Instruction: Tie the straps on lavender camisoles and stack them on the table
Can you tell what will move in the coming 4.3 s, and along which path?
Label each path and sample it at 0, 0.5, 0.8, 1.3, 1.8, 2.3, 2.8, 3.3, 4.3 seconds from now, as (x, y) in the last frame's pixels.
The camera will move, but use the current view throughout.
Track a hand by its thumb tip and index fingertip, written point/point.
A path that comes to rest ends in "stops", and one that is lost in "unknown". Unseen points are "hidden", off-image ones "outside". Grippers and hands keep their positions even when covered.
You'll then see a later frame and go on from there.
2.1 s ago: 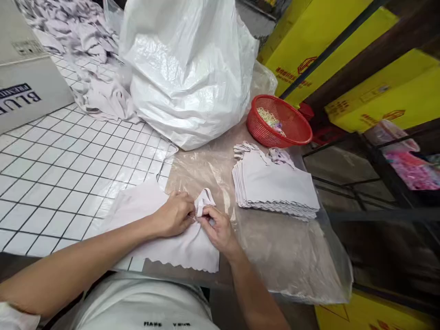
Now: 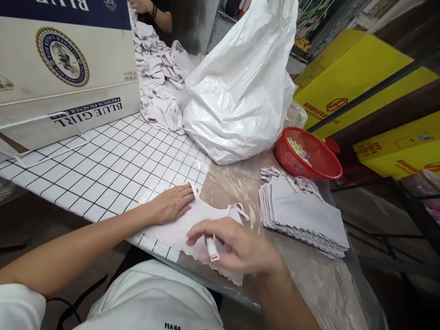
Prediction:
lavender camisole: (183, 230) (191, 234) (190, 242) (198, 238) (194, 228) stops
left hand: (191, 207)/(198, 197) (191, 206)/(199, 198) (190, 206)/(200, 194) (191, 207)/(199, 197) (192, 204)/(199, 199) (195, 196)/(191, 198) (200, 191)/(197, 196) (187, 205)/(188, 202) (188, 206)/(187, 209)
right hand: (200, 260)/(188, 242) (186, 200)/(198, 207) (194, 228)/(194, 236) (218, 221)/(210, 222) (202, 187)/(201, 192) (198, 187)/(201, 190) (199, 188)/(200, 190) (199, 193)/(201, 198) (197, 204)/(202, 209)

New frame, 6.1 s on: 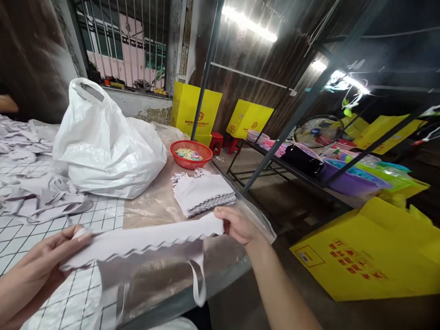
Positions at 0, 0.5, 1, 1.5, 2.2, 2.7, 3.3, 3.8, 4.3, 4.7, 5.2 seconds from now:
lavender camisole: (150, 254) (190, 152) (207, 166) (213, 180) (209, 180) (199, 183) stops
lavender camisole: hidden hidden hidden hidden hidden hidden (103, 198) (130, 237) (119, 222) (118, 214) (123, 198)
right hand: (213, 212)/(218, 217) (207, 147)/(207, 146) (223, 163)/(223, 163) (227, 183)/(233, 184) (220, 178)/(220, 172) unknown

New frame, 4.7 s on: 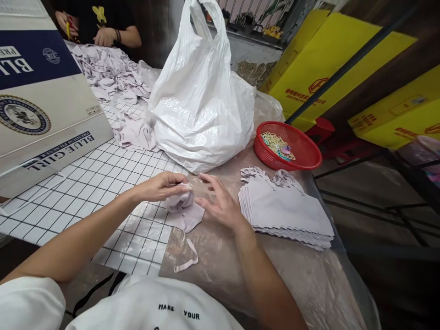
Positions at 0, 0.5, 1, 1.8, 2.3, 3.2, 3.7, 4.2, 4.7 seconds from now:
lavender camisole: (184, 206) (197, 206) (188, 225) (206, 232) (212, 224) (205, 194) (254, 198) (210, 180) (197, 206)
left hand: (188, 187)/(181, 195) (161, 181)/(160, 180) (197, 204)/(192, 203) (197, 183)/(191, 184) (201, 206)/(192, 207) (126, 149)/(133, 147) (120, 72)/(110, 91) (134, 122)/(123, 126) (146, 146)/(140, 144)
right hand: (194, 204)/(193, 184) (239, 200)/(240, 196) (195, 201)/(197, 196) (216, 200)/(216, 200) (225, 195)/(223, 193) (281, 203)/(287, 206) (366, 189)/(353, 178) unknown

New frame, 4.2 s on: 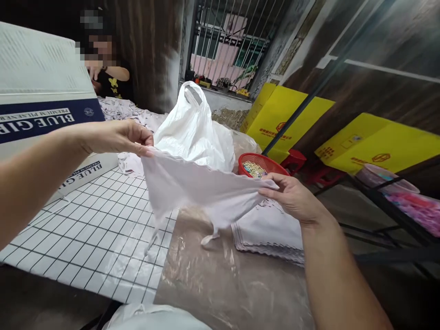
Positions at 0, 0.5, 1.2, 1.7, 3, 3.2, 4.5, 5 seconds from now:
lavender camisole: (201, 191) (193, 206) (169, 263) (173, 263) (177, 257) (177, 261) (170, 250) (164, 245)
left hand: (157, 155)/(145, 157) (157, 170)/(151, 169) (121, 263)/(117, 273) (134, 276)/(146, 255) (203, 258)/(212, 241) (203, 259)/(211, 242) (210, 262)/(217, 244) (215, 245)/(219, 239)

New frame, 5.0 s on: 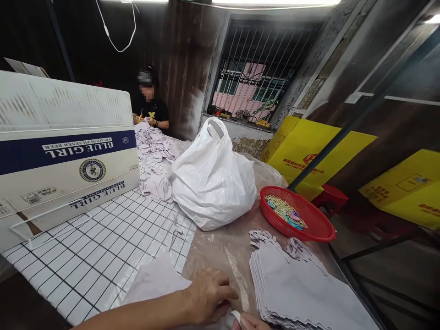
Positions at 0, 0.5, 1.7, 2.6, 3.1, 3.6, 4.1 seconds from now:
lavender camisole: (168, 293) (177, 317) (194, 322) (193, 323) outside outside outside
left hand: (230, 308)/(235, 298) (228, 303)/(247, 290) (222, 248)/(228, 251) (227, 279)/(220, 284) (196, 313)/(196, 305) (200, 307)/(197, 312) (199, 307)/(196, 312)

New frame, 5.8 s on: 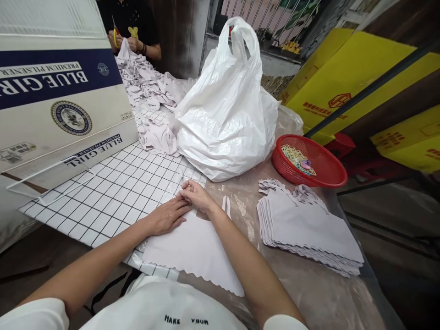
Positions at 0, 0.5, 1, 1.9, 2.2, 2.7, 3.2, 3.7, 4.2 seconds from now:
left hand: (185, 218)/(193, 209) (184, 218)/(194, 206) (182, 216)/(193, 203) (181, 213)/(192, 200) (180, 212)/(192, 201) (184, 214)/(190, 212) (184, 223)/(182, 222) (189, 220)/(188, 224) (189, 220)/(187, 223)
right hand: (181, 194)/(181, 192) (190, 236)/(193, 238) (180, 229)/(187, 233) (184, 227)/(187, 225) (193, 244)/(192, 248) (205, 213)/(204, 215) (191, 218)/(197, 219) (192, 219)/(194, 219) (192, 220)/(193, 223)

